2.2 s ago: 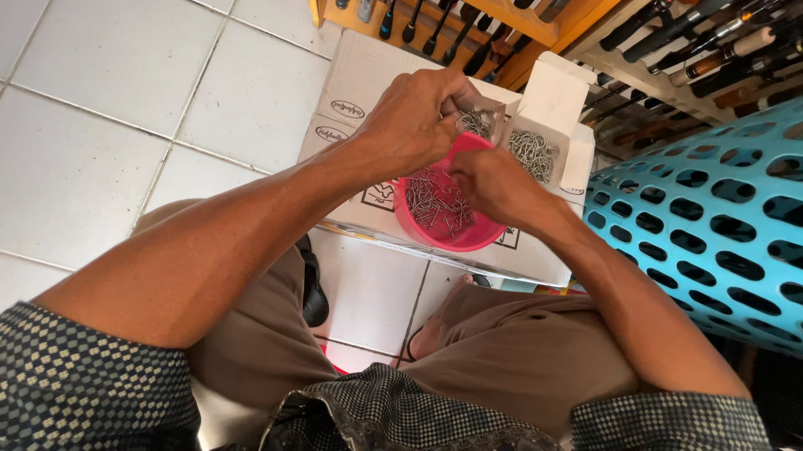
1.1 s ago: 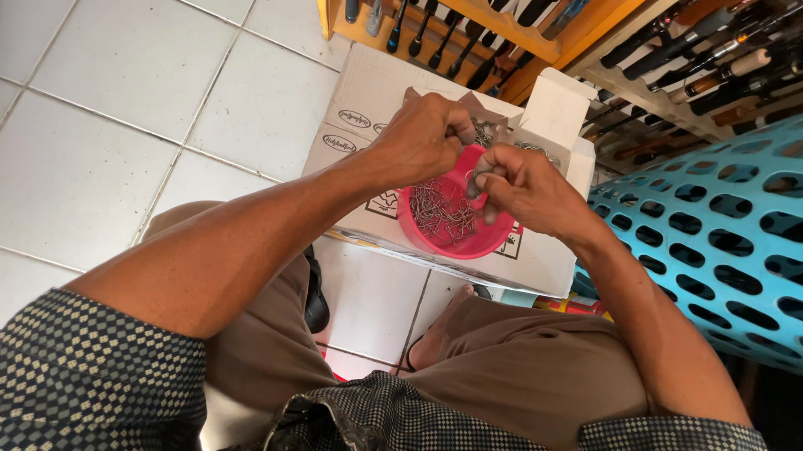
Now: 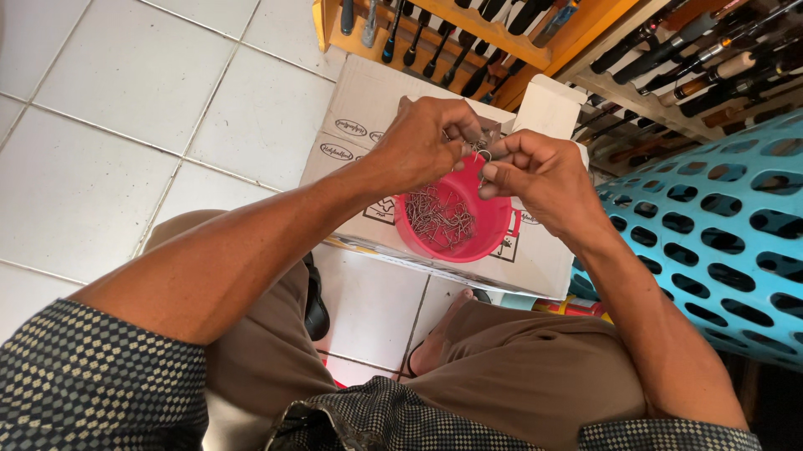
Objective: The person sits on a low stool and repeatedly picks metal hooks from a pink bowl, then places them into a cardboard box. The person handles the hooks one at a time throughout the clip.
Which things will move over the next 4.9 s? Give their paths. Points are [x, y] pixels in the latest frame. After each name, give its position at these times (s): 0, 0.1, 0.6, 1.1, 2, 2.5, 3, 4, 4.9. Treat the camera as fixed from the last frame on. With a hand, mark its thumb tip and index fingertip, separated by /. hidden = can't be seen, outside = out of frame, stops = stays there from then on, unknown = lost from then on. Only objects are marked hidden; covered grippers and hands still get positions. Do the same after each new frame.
silver metal fishing hook: [482, 154] [481, 154] [504, 135] hidden hidden hidden hidden hidden hidden
silver metal fishing hook: hidden hidden hidden hidden hidden hidden hidden [469, 204] [480, 173]
left hand: [461, 145]/[477, 141] [462, 146]/[479, 138] [464, 139]/[482, 131] [454, 134]/[485, 125] [451, 140]/[471, 139] [450, 144]/[472, 144] [451, 147]/[472, 149] [450, 176]/[459, 182] [459, 168]/[466, 177]
right hand: [484, 170]/[486, 155] [484, 166]/[486, 154] [511, 140]/[515, 134] [504, 128]/[501, 118] [458, 209]/[456, 214] [437, 196]/[447, 204] [453, 206]/[457, 218] [480, 203]/[469, 197] [493, 185]/[488, 171]

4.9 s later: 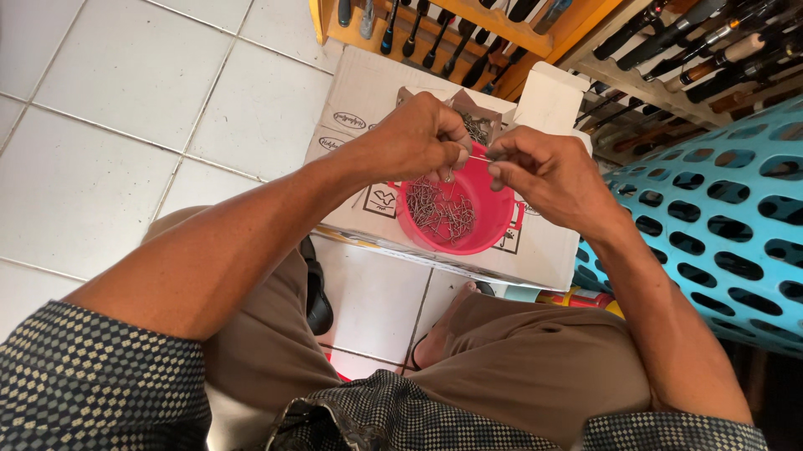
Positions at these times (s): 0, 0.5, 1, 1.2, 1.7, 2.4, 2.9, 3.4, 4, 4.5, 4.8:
silver metal fishing hook: [479, 159] [474, 169] [473, 164] [472, 164] [475, 158] [492, 118] hidden hidden hidden hidden hidden
silver metal fishing hook: hidden [459, 151] [458, 170] [457, 170] [459, 166] [454, 139] [449, 150] [498, 126] hidden hidden hidden
left hand: [458, 154]/[465, 163] [457, 153]/[476, 140] [461, 158]/[473, 154] [462, 159]/[474, 154] [463, 156]/[473, 152] [445, 132]/[460, 126] [449, 136]/[464, 133] [443, 127]/[456, 126] [438, 122]/[453, 132] stops
right hand: [493, 170]/[487, 157] [490, 166]/[482, 164] [488, 164]/[483, 157] [485, 166]/[480, 156] [495, 161]/[483, 148] [506, 118]/[499, 115] [468, 140]/[460, 138] [512, 132]/[508, 132] [448, 204]/[438, 204] [441, 212]/[448, 214] [446, 203]/[458, 210]

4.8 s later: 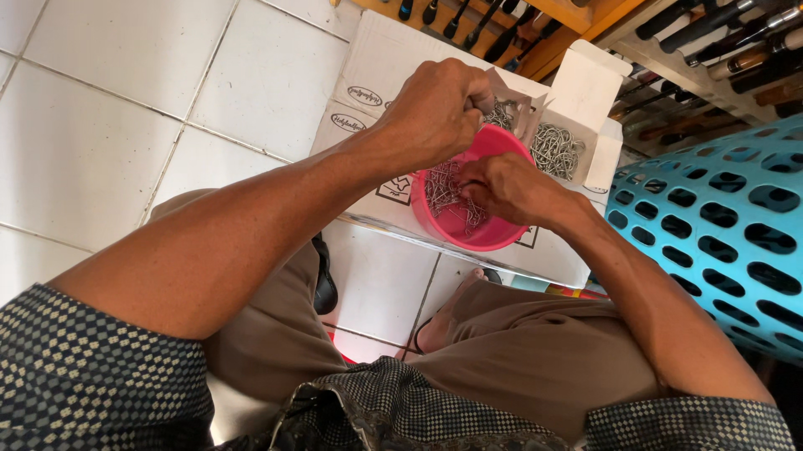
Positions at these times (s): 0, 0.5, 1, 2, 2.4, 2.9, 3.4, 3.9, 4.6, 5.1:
silver metal fishing hook: hidden [474, 174] [508, 140] [548, 105] [540, 117] hidden hidden hidden hidden hidden
left hand: [468, 111]/[483, 121] [467, 98]/[497, 111] [491, 132]/[509, 134] [491, 121]/[509, 111] [477, 111]/[505, 99] [477, 108]/[503, 95] [473, 108]/[501, 100] [469, 113]/[494, 112] [463, 112]/[493, 110] [471, 127]/[486, 142]
right hand: [466, 191]/[478, 199] [503, 176]/[478, 173] [521, 134]/[515, 113] [561, 111]/[554, 86] [547, 119]/[545, 125] [532, 110]/[529, 108] [454, 217]/[427, 180] [460, 161]/[469, 175] [459, 185]/[456, 183] [480, 173]/[480, 187]

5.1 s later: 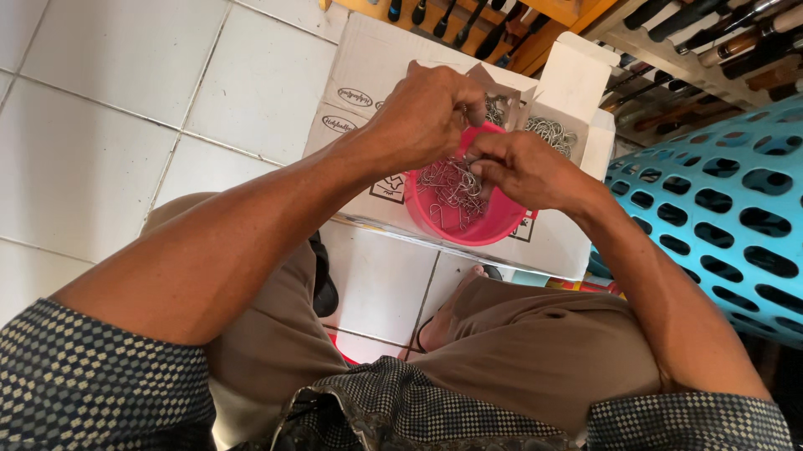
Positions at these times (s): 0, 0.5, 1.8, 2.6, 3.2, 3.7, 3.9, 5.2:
left hand: [461, 122]/[477, 135] [462, 152]/[463, 168] [460, 154]/[452, 167] [465, 105]/[435, 124] [457, 95]/[435, 114] [457, 93]/[436, 112] [458, 96]/[431, 114] [457, 100]/[429, 118]
right hand: [474, 167]/[474, 181] [485, 166]/[475, 172] [494, 162]/[481, 171] [455, 269]/[481, 274] [449, 281]/[480, 285] [449, 290]/[482, 291] [447, 286]/[478, 291] [446, 286]/[476, 285]

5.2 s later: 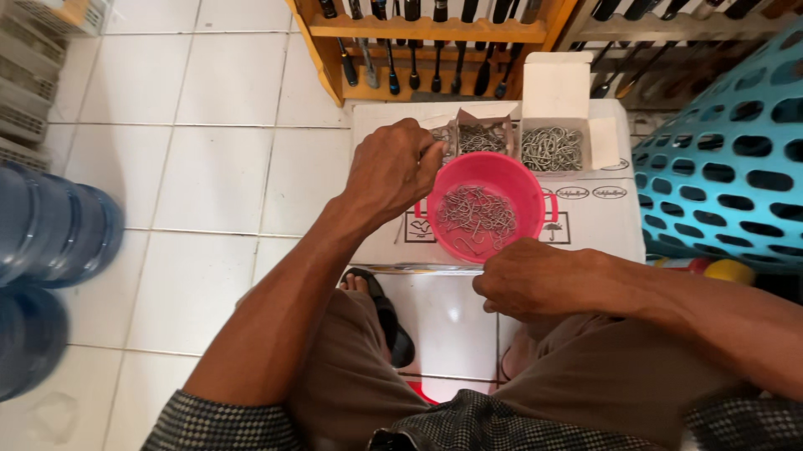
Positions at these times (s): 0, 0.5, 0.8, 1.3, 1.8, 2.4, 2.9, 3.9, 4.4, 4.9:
silver metal fishing hook: hidden hidden hidden hidden hidden hidden hidden [471, 189] [479, 177] [480, 174]
left hand: [440, 148]/[424, 169] [437, 146]/[422, 171] [440, 146]/[422, 172] [437, 146]/[420, 173] [439, 146]/[422, 175] [443, 151]/[427, 177] [444, 154]/[429, 179] [449, 175]/[442, 192] [458, 179]/[465, 188] [465, 187]/[475, 193]
right hand: [486, 307]/[517, 299] [486, 304]/[518, 299] [486, 302]/[513, 297] [491, 296]/[509, 291] [496, 212]/[493, 216] [482, 218]/[486, 219] [474, 204]/[483, 208] [483, 189]/[472, 194] [493, 166]/[486, 177] [494, 162]/[485, 168]

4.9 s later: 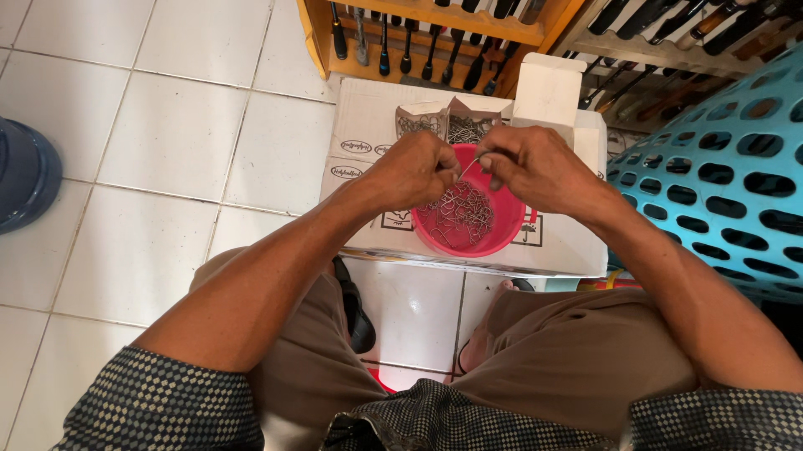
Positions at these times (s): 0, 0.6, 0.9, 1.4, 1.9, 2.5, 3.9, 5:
pink plastic bowl: [468, 200] [468, 200] [468, 200] [468, 200] [468, 200] [468, 200] [468, 200] [455, 214]
silver metal fishing hook: [469, 167] [501, 122] hidden hidden hidden hidden hidden hidden
silver metal fishing hook: hidden hidden hidden hidden hidden [467, 176] [459, 158] hidden
left hand: [452, 178]/[460, 186] [444, 150]/[457, 141] [441, 147]/[454, 135] [440, 149]/[455, 143] [441, 150]/[457, 149] [441, 150]/[450, 148] [445, 141]/[455, 148] [411, 239]/[417, 247]
right hand: [485, 156]/[475, 162] [513, 130]/[507, 126] [507, 125]/[500, 112] [460, 195]/[459, 200] [456, 205]/[463, 206] [470, 184]/[463, 179] [461, 164]/[465, 160] [491, 165]/[490, 167]

